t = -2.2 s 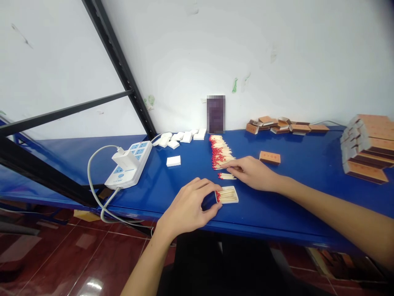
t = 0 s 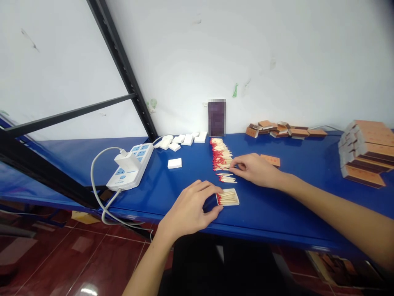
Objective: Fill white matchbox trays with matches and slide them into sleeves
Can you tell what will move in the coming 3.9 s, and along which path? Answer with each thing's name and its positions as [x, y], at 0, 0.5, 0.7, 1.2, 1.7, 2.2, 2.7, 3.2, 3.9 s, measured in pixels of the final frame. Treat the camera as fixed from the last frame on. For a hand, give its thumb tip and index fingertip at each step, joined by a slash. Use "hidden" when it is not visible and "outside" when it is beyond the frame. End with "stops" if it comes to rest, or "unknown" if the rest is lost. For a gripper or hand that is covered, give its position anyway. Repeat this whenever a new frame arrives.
small bunch of red-tipped matches: [227, 178] [227, 178] [227, 178] [226, 178] [227, 180] [228, 179] [226, 178] [221, 188] [222, 189]
left hand: [221, 206]/[225, 196] [221, 206]/[225, 196] [221, 206]/[225, 196] [221, 206]/[225, 196] [221, 206]/[226, 195] [221, 206]/[226, 194] [218, 205]/[217, 196] [216, 202]/[218, 187] [217, 203]/[216, 194]
right hand: [230, 169]/[233, 173] [231, 171]/[233, 175] [228, 171]/[231, 176] [226, 182]/[223, 179] [229, 181]/[229, 183] [229, 179]/[230, 181] [229, 178]/[230, 181] [224, 190]/[222, 191] [227, 189]/[226, 195]

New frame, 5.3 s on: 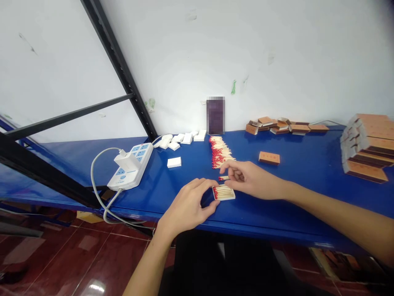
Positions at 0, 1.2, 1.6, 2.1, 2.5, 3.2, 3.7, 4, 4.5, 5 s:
small bunch of red-tipped matches: [225, 178] [227, 178] [231, 181] [228, 175] [221, 185] stops
left hand: [217, 201]/[222, 189] [217, 200]/[221, 178] [215, 197]/[218, 180] [214, 198]/[218, 180] [216, 198]/[218, 180] [217, 199]/[219, 189] stops
right hand: [226, 182]/[222, 178] [232, 179]/[233, 181] [237, 186]/[241, 186] [232, 177]/[237, 180] [226, 187]/[231, 190] [228, 183]/[220, 183] [224, 187]/[222, 189] [224, 188]/[225, 191] [226, 186]/[222, 188] [225, 185]/[226, 189]

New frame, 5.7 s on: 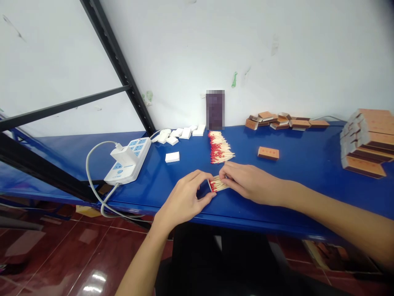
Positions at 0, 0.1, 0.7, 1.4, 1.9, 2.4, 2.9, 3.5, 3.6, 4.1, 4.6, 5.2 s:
left hand: [214, 193]/[216, 183] [215, 193]/[216, 181] [214, 190]/[215, 173] [214, 190]/[216, 176] [215, 193]/[210, 180] [216, 192]/[218, 177] [218, 197]/[221, 182] stops
right hand: [224, 179]/[227, 185] [225, 176]/[228, 183] [225, 168]/[226, 170] [227, 170]/[218, 172] [221, 182]/[212, 178] [231, 162]/[227, 159] [228, 160]/[226, 161] [232, 156]/[234, 160] [232, 158]/[234, 161] [238, 159]/[242, 164] [229, 165]/[230, 168] [228, 168]/[230, 172]

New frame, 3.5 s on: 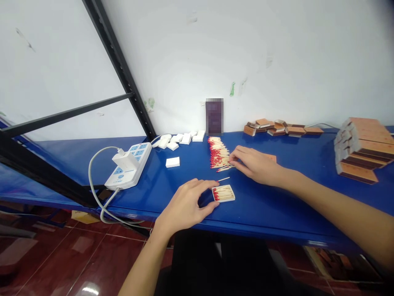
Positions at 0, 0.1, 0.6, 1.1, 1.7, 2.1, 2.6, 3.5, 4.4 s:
right hand: [231, 162]/[233, 165] [232, 163]/[233, 167] [238, 165]/[241, 169] [229, 170]/[230, 173] [228, 173]/[230, 177] [228, 172]/[222, 169] [229, 172]/[222, 171] [227, 175]/[228, 178] [230, 170]/[232, 175]

